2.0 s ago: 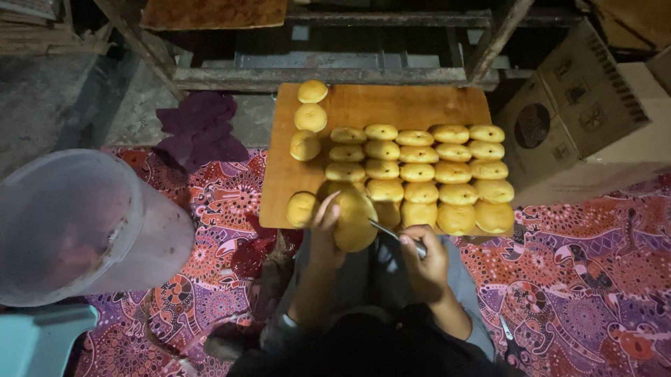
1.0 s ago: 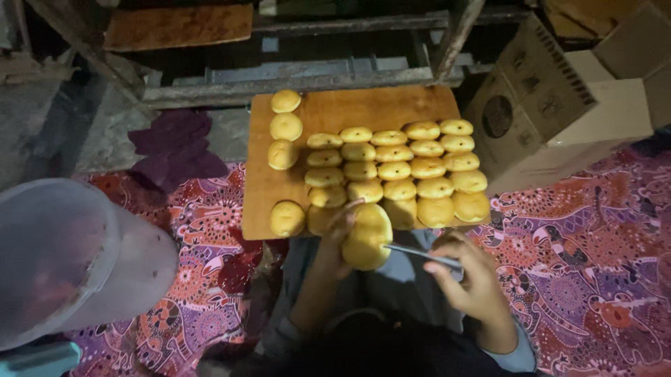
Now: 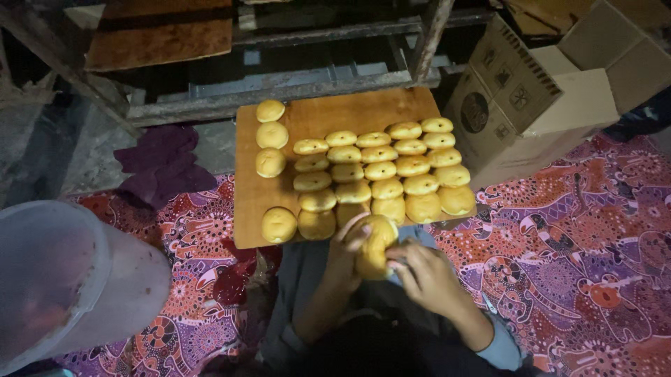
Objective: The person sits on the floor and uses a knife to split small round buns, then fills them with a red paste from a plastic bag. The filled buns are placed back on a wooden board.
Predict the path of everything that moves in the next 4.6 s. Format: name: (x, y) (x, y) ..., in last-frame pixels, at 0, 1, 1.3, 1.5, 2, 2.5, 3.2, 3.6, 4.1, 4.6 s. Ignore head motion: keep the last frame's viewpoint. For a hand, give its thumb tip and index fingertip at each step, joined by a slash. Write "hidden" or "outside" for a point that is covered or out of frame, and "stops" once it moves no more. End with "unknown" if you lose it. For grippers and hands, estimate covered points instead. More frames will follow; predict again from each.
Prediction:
small metal knife: (396, 262) (401, 259) (398, 241) (385, 236) (391, 241) (403, 240) (426, 247) (413, 242) (404, 241) (426, 257)
round golden bun: (375, 246) (373, 248) (365, 239) (356, 239) (341, 233) (364, 240) (372, 251) (381, 256) (286, 216) (269, 181)
left hand: (367, 228)/(371, 213) (369, 240)/(366, 220) (357, 233)/(358, 218) (338, 228)/(345, 216) (320, 218)/(337, 208) (354, 234)/(343, 216) (380, 267)/(354, 250) (396, 278)/(381, 250) (286, 221)/(274, 208) (251, 191)/(230, 193)
right hand: (391, 263)/(392, 254) (390, 243)/(390, 251) (391, 224)/(387, 235) (375, 226)/(375, 238) (400, 229)/(406, 234) (388, 219)/(393, 230) (442, 228)/(437, 237) (405, 234)/(403, 236) (414, 222)/(414, 232) (436, 240)/(437, 249)

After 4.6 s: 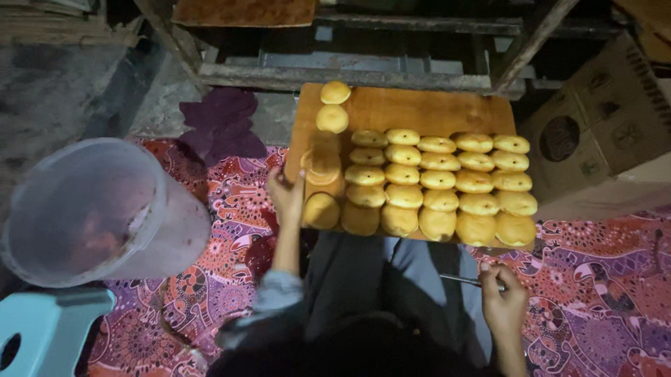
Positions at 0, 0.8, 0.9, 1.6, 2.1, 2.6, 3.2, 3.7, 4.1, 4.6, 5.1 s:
small metal knife: (470, 281) (460, 283) (457, 283) (457, 271) (426, 250) (430, 260) (422, 256) (408, 241) (404, 227) (452, 227) (480, 254)
round golden bun: (322, 168) (321, 194) stops
round golden bun: (325, 145) (325, 145) (325, 145) (325, 149) (362, 208) (398, 242) (401, 260) (387, 255) (377, 229) (326, 167) (325, 171)
left hand: (301, 173)/(280, 171) (320, 210)/(306, 193) (330, 210)/(307, 194) (333, 150)/(309, 134) (342, 193)/(353, 183) (405, 238)/(404, 221) (403, 237)/(404, 224) (383, 228)/(389, 223) (392, 237)/(373, 207) (320, 178)/(335, 154) (316, 125)/(309, 129)
right hand: (486, 267)/(484, 276) (472, 269)/(472, 277) (469, 270)/(469, 278) (459, 280)/(469, 274) (430, 252)/(430, 248) (445, 254)/(448, 262) (409, 243)/(421, 253) (392, 234)/(400, 248) (392, 214)/(396, 219) (469, 213)/(463, 222) (495, 243)/(486, 250)

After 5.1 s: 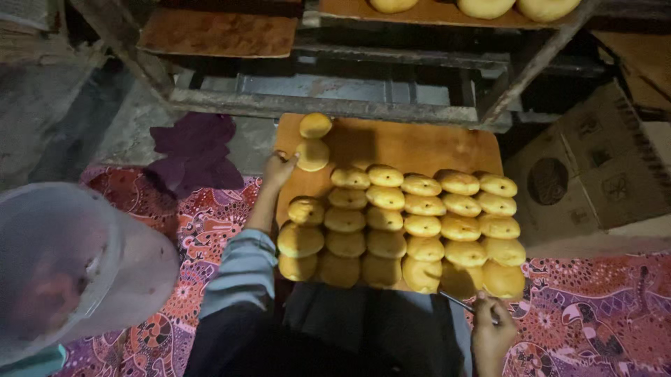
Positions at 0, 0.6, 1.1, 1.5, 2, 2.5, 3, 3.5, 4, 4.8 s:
small metal knife: (468, 307) (416, 292) (394, 323) (421, 320) (406, 307) (390, 290) (470, 296) (478, 305) (420, 272) (431, 324)
round golden bun: (311, 155) (324, 217) (357, 304) (385, 337) (376, 327) (362, 297) (310, 196) stops
round golden bun: (316, 126) (316, 126) (316, 126) (316, 126) (316, 126) (316, 126) (316, 126) (315, 135) (356, 225) (380, 283)
left hand: (299, 158)/(292, 162) (308, 212)/(303, 192) (356, 297)/(359, 271) (384, 330)/(389, 312) (379, 299)/(383, 288) (373, 315)/(373, 280) (304, 199)/(326, 187) (313, 129)/(305, 126) (343, 217)/(348, 194) (360, 266)/(364, 246)
right hand: (483, 297)/(475, 303) (407, 289)/(404, 282) (396, 316)/(401, 316) (415, 300)/(420, 315) (391, 296)/(392, 311) (378, 277)/(383, 287) (492, 285)/(485, 290) (498, 295)/(489, 302) (432, 281)/(431, 268) (448, 322)/(451, 333)

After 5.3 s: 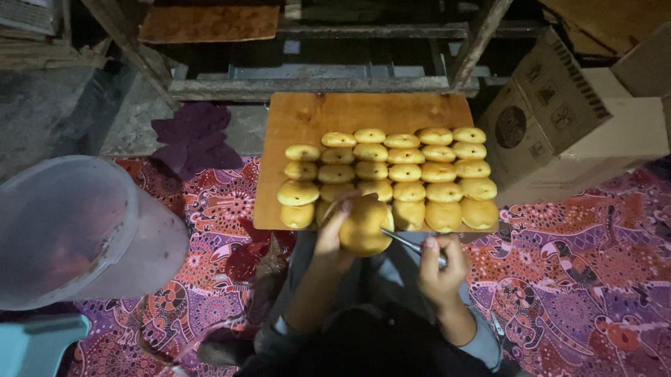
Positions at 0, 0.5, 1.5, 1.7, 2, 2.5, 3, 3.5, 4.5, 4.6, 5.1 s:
small metal knife: (411, 245) (406, 245) (403, 229) (398, 226) (450, 228) hidden hidden hidden hidden hidden hidden
round golden bun: (366, 226) (370, 234) (377, 232) (370, 220) (316, 164) (302, 144) (300, 137) stops
plastic piping bag of brown paste: (268, 279) (268, 279) (268, 279) (268, 279) (268, 279) (268, 279) (268, 279) (252, 283) (456, 285) (471, 283) (475, 270)
left hand: (348, 206)/(357, 194) (367, 216)/(371, 206) (374, 217)/(376, 210) (388, 238)/(365, 197) (314, 177)/(315, 145) (295, 140)/(301, 126) (188, 287)/(191, 287) (275, 265)/(258, 266) (458, 289)/(458, 278) (473, 299)/(465, 270) (463, 281)/(468, 277)
right hand: (432, 239)/(431, 249) (409, 229)/(409, 241) (396, 211)/(397, 221) (387, 212)/(387, 222) (470, 219)/(467, 217) (475, 276)/(484, 281) (442, 254)/(455, 252) (394, 260)/(399, 251) (458, 255)/(457, 255) (481, 252)/(477, 253) (482, 240)/(482, 238)

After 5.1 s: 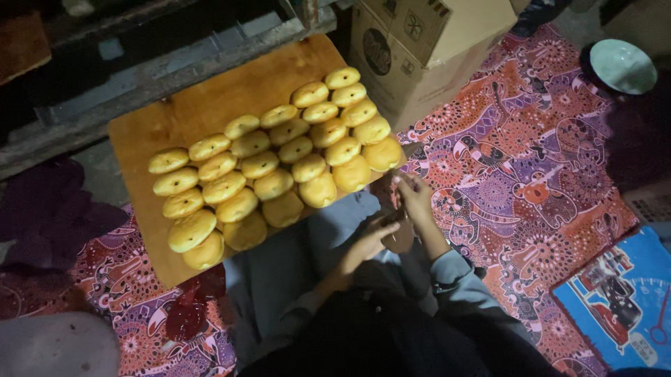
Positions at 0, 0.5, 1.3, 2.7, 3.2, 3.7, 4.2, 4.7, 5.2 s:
plastic piping bag of brown paste: (396, 220) (394, 214) (391, 212) (415, 176) (409, 173) (402, 175) (418, 179) (422, 159) (411, 142)
left hand: (397, 224)/(400, 217) (395, 217)/(407, 217) (393, 218)/(399, 215) (424, 198)/(421, 186) (416, 196)/(416, 187) (410, 190)/(407, 178) (427, 196)/(427, 189) (431, 183)/(439, 183) (426, 161)/(433, 170)
right hand: (397, 180)/(397, 177) (394, 171)/(397, 178) (393, 164)/(397, 170) (390, 143)/(387, 138) (384, 137)/(389, 138) (386, 133)/(391, 141) (418, 162)/(414, 155) (391, 127)/(387, 118) (376, 117)/(378, 115)

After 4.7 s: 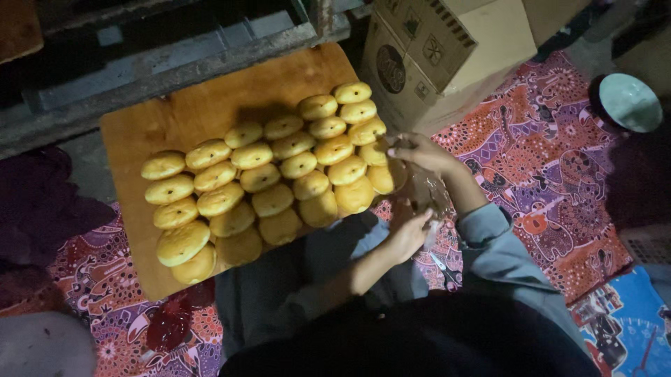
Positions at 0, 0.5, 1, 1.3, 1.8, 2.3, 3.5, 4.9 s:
plastic piping bag of brown paste: (421, 195) (414, 177) (408, 179) (417, 197) (412, 189) (408, 157) (411, 180) (401, 133)
left hand: (427, 213)/(435, 212) (425, 190)/(430, 199) (413, 185)/(424, 193) (413, 187)/(420, 179) (428, 197)/(423, 185) (420, 174)/(428, 176) (382, 174)/(411, 175) (418, 135)/(424, 130)
right hand: (392, 154)/(389, 143) (377, 141)/(379, 137) (377, 131)/(387, 141) (405, 143)/(396, 150) (398, 158)/(394, 150) (367, 128)/(368, 124) (412, 121)/(418, 136) (366, 112)/(369, 101)

